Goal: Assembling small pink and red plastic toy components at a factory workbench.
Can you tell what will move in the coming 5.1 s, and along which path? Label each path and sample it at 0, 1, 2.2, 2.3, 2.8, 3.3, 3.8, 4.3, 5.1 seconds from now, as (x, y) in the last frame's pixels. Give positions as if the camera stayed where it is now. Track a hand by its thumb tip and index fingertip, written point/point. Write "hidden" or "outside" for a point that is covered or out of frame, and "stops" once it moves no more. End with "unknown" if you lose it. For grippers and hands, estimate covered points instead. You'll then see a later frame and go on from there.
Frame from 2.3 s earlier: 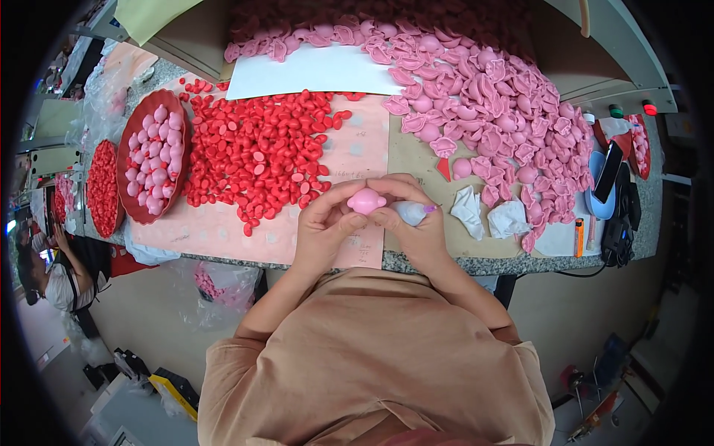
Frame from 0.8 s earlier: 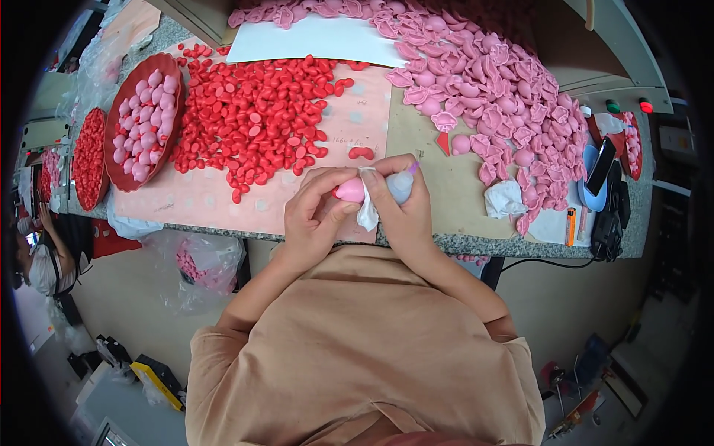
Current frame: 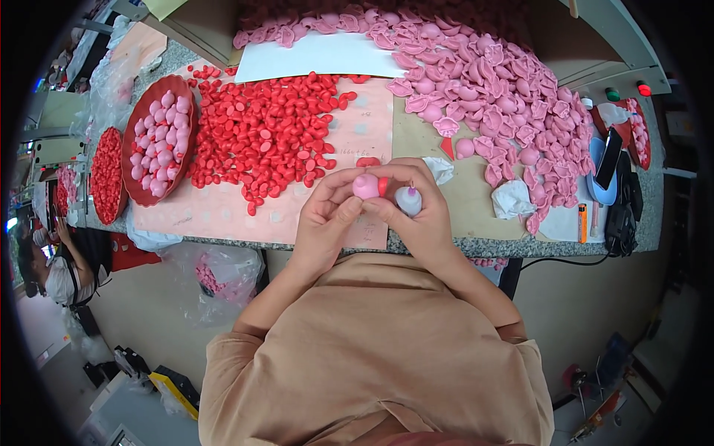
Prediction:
small glue bottle with purple nozzle: (408, 201) (406, 210) (408, 209) (409, 210) (410, 209) (414, 205) (409, 206) (422, 188) (421, 187)
left hand: (354, 198)/(359, 171) (360, 206)/(360, 181) (360, 200)/(365, 173) (360, 201)/(365, 174) (363, 205)/(364, 181) (362, 200)/(374, 178) (360, 197)/(369, 172) (355, 188)/(369, 166) (368, 196)/(375, 170)
right hand: (374, 204)/(377, 173) (372, 213)/(378, 183) (373, 211)/(381, 181) (372, 213)/(380, 182) (376, 210)/(383, 182) (374, 209)/(384, 179) (376, 205)/(382, 176) (392, 192)/(383, 177) (390, 191)/(384, 178)

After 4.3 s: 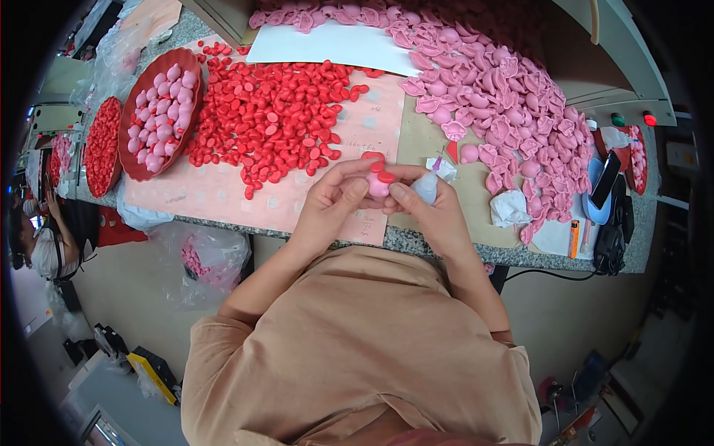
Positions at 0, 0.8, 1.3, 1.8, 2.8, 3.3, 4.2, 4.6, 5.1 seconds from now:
pink toy with red feet: (379, 182) (379, 182) (378, 181) (378, 179) (379, 180) (380, 181) (371, 183) (363, 178) (361, 168)
small glue bottle with purple nozzle: (425, 187) (423, 186) (422, 185) (423, 186) (422, 186) (426, 183) (414, 186) (401, 180) (395, 169)
left hand: (358, 181)/(374, 160) (370, 190)/(378, 165) (370, 190)/(378, 168) (371, 189)/(377, 167) (373, 187)/(383, 176) (374, 188)/(383, 180) (364, 192)/(372, 181) (354, 184)/(360, 181) (349, 172)/(355, 175)
right hand: (395, 189)/(387, 173) (393, 188)/(387, 174) (393, 188)/(388, 174) (393, 186)/(387, 174) (393, 187)/(390, 180) (396, 185)/(391, 179) (388, 190)/(387, 183) (382, 185)/(379, 178) (376, 178)/(373, 171)

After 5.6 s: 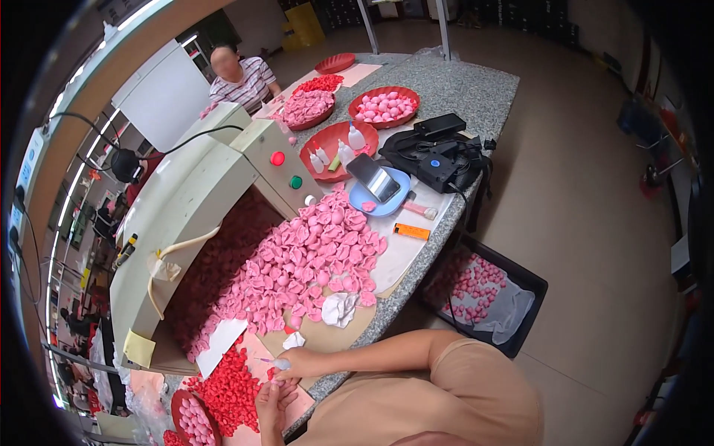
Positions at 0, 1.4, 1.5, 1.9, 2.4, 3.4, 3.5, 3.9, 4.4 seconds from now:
pink toy with red feet: (274, 376) (281, 368) (283, 372) hidden hidden (294, 378) (296, 377) (297, 383) (299, 385)
small glue bottle with purple nozzle: (281, 365) (292, 361) (292, 358) (265, 381) (287, 379) (311, 360) (312, 360) (311, 368) (312, 370)
left hand: (273, 384)/(281, 382) (280, 382)/(286, 375) (281, 380)/(287, 374) (265, 396)/(270, 393) (277, 392)/(283, 388) (291, 385)/(293, 373) (292, 386)/(294, 372) (298, 391)/(295, 378) (304, 394)/(298, 378)
right hand: (278, 378)/(279, 375) (287, 375)/(287, 372) (285, 376)/(287, 371) (278, 393)/(274, 385) (286, 389)/(281, 381) (304, 375)/(298, 369) (306, 376)/(299, 369) (306, 382)/(296, 375) (305, 383)/(295, 375)

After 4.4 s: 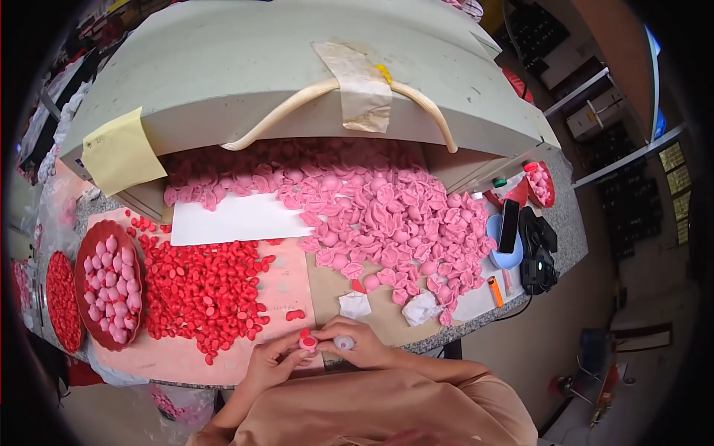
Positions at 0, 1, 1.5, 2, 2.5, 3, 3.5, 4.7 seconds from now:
pink toy with red feet: (308, 342) (321, 334) (285, 280) hidden hidden hidden hidden hidden
small glue bottle with purple nozzle: (344, 342) (359, 335) (330, 282) (341, 283) (322, 297) (331, 312) (351, 311) (340, 304)
red scalloped bowl of pink toys: (109, 284) (109, 284) (109, 284) (109, 284) (102, 296) hidden outside (63, 124)
left hand: (303, 353)/(305, 330) (312, 347)/(314, 327) (281, 295)/(282, 274) (130, 306)/(104, 300) (107, 358)/(101, 338) unknown
right hand: (322, 348)/(316, 333) (331, 341)/(327, 327) (302, 286)/(294, 271) (315, 287)/(305, 275) (297, 300)/(290, 291) (301, 320)/(292, 308) (322, 316)/(316, 299) (313, 304)/(311, 290)

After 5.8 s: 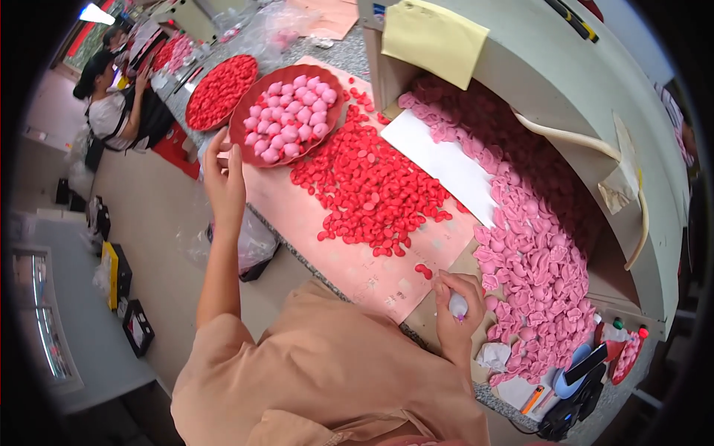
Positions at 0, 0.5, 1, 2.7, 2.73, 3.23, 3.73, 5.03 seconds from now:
small glue bottle with purple nozzle: (457, 306) (464, 305) (459, 302) (430, 287) (430, 289) (419, 293) (416, 293) (522, 315)
pile of red plastic toy feet: (370, 188) (370, 188) (370, 188) (373, 206) (373, 206) (379, 199) (364, 180) (396, 204)
left hand: (237, 150)/(223, 132) (403, 182)/(414, 171) (357, 95)/(360, 92) (390, 154)/(371, 124) (388, 151)/(369, 120) (388, 173)/(379, 143) (333, 174)/(325, 154) (413, 289)/(413, 232)
right hand: (440, 283)/(444, 276) (447, 285)/(455, 277) (442, 280)/(449, 272) (424, 275)/(429, 262) (422, 277)/(427, 264) (410, 289)/(419, 274) (406, 292)/(415, 275) (527, 301)/(518, 282)

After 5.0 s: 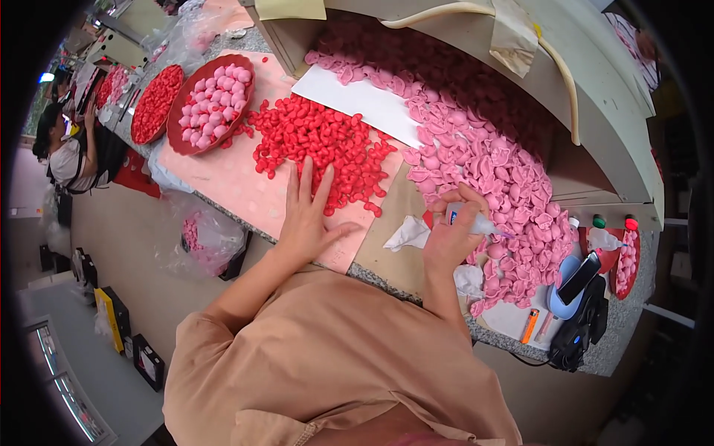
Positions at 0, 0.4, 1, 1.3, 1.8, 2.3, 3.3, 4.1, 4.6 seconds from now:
small glue bottle with purple nozzle: (474, 222) (457, 248) (390, 227) (400, 204) (424, 191) (438, 192) (417, 192) (416, 191) (420, 197)
pink plastic half shell: hidden hidden (355, 139) (346, 195) (372, 175) (384, 163) (387, 166) (387, 168) (393, 176)
red plastic toy foot piece: hidden hidden hidden (374, 181) (392, 174) (417, 175) (400, 175) (399, 175) (404, 182)
left hand: (356, 226)/(334, 167) (362, 181)/(365, 149) (352, 141)/(365, 128) (343, 192)/(354, 184) (382, 179)/(392, 178) (379, 161)/(396, 143) (380, 168)/(394, 160) (382, 172)/(399, 160) (385, 177)/(403, 170)
right hand: (472, 203)/(459, 189) (443, 228)/(442, 217) (389, 217)/(391, 207) (377, 195)/(385, 183) (397, 185)/(402, 165) (417, 179)/(415, 169) (397, 180)/(397, 171) (398, 182)/(392, 177) (398, 187)/(396, 180)

